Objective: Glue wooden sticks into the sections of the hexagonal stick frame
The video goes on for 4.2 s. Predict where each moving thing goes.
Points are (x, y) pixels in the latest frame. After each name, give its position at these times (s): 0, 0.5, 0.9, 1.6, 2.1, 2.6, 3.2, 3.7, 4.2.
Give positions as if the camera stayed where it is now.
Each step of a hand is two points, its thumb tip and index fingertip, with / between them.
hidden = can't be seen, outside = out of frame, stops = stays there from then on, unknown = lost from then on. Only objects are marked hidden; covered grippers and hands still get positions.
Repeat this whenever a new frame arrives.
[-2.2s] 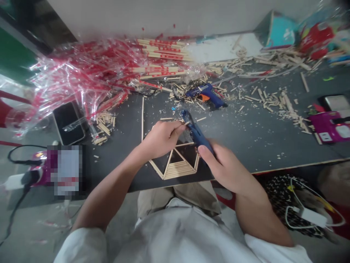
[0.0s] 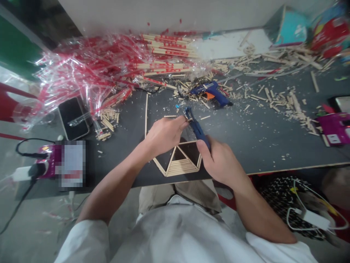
blue cutting pliers: (198, 130) (215, 125) (262, 121) (260, 124) stops
short wooden stick: (186, 121) (179, 115) (174, 118) (173, 119) (171, 112) (177, 113) (175, 117) (171, 122) (175, 121)
left hand: (181, 125)/(181, 131) (177, 118)/(174, 125) (181, 117)/(161, 129) (183, 117)/(161, 129) (175, 113)/(168, 122) (175, 115)/(172, 118) (174, 115)/(171, 118) (164, 111)/(167, 112) (173, 122)/(172, 124)
right hand: (198, 139)/(198, 147) (213, 135)/(214, 148) (253, 133)/(264, 135) (251, 124)/(266, 121) (175, 114)/(171, 113) (178, 116)/(178, 115) (176, 118)/(178, 119) (180, 122)/(182, 123) (178, 122)/(182, 123)

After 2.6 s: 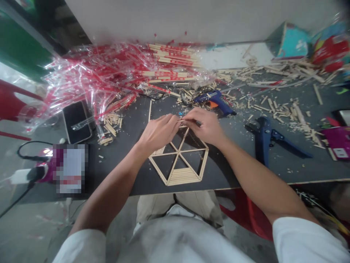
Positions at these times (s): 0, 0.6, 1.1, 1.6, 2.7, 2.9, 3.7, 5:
short wooden stick: (181, 121) (179, 124) (174, 129) (178, 128) (176, 128) (175, 128) (175, 128) (179, 127)
left hand: (179, 123)/(175, 125) (178, 123)/(174, 125) (167, 118)/(171, 119) (176, 129)/(175, 131) (169, 126)/(170, 127) (167, 127)/(168, 128) (166, 127)/(168, 130) (177, 130)/(175, 126)
right hand: (182, 125)/(181, 123) (180, 126)/(181, 126) (183, 130)/(185, 131) (181, 129)/(185, 130) (185, 125)/(183, 126) (185, 125)/(183, 126) (184, 125)/(183, 127) (189, 120)/(188, 122)

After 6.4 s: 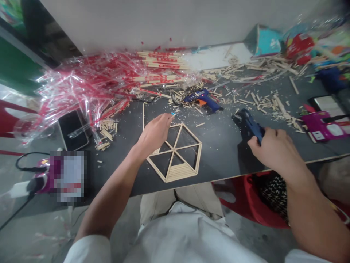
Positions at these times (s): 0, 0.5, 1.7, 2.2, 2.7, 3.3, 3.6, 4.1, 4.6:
blue cutting pliers: (252, 129) (203, 138) (195, 141) (195, 140) (193, 137) (194, 135) (205, 126) (249, 119) (239, 122)
short wooden stick: (172, 117) (183, 128) (181, 132) (183, 131) (182, 130) (182, 129) (180, 127) (176, 121) (170, 116)
left hand: (170, 120)/(172, 120) (182, 130)/(176, 143) (179, 134)/(174, 144) (180, 134)/(177, 143) (176, 134)/(180, 141) (177, 133)/(180, 139) (180, 136)/(185, 141) (177, 122)/(180, 128) (173, 116)/(171, 124)
right hand: (255, 136)/(264, 134) (201, 150)/(197, 150) (194, 154)/(193, 152) (195, 153)/(195, 154) (197, 145)/(199, 157) (199, 144)/(203, 154) (211, 136)/(213, 147) (242, 128)/(259, 127) (176, 118)/(176, 116)

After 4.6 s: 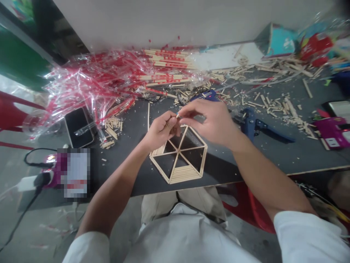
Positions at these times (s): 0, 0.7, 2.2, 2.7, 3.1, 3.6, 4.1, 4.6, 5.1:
short wooden stick: (177, 117) (180, 120) (156, 109) (177, 116) (177, 118) (161, 110) (175, 117) (177, 117) (178, 116)
left hand: (181, 117)/(178, 125) (179, 120)/(178, 129) (159, 100)/(160, 113) (178, 115)/(177, 124) (175, 118)/(177, 127) (166, 103)/(165, 117) (178, 117)/(177, 123) (175, 118)/(179, 122) (180, 116)/(179, 126)
right hand: (184, 119)/(183, 117) (182, 116)/(185, 121) (183, 115)/(184, 118) (181, 117)/(178, 117) (182, 117)/(182, 121) (181, 121)/(183, 123) (179, 119)/(177, 119) (179, 118)/(180, 121) (180, 118)/(183, 122)

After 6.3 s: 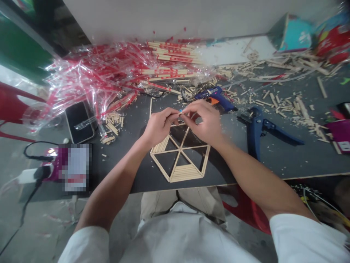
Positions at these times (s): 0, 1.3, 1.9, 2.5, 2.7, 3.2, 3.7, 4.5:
right hand: (183, 115)/(183, 116) (185, 115)/(187, 117) (185, 116)/(189, 114) (182, 116)/(193, 117) (183, 117)/(193, 117) (180, 118)/(191, 116) (184, 116)/(189, 118) (184, 116)/(188, 116)

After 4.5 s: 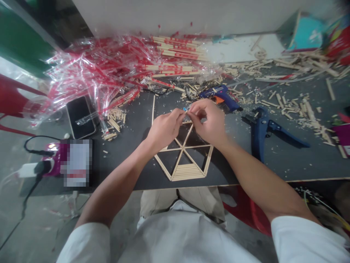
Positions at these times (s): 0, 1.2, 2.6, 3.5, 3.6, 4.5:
short wooden stick: (185, 113) (178, 108) (168, 107) stops
blue glue gun with orange trigger: (221, 94) (219, 92) (206, 89) (206, 89) (206, 89) (214, 85)
left hand: (181, 116)/(183, 117) (178, 108)/(182, 114) (171, 107)/(173, 108) (173, 110)/(175, 109) (173, 110)/(175, 109) (173, 103)/(167, 101)
right hand: (188, 114)/(192, 114) (213, 98)/(222, 91) (201, 102)/(208, 100) (201, 100)/(206, 99) (202, 100)/(206, 98) (200, 99)/(212, 97)

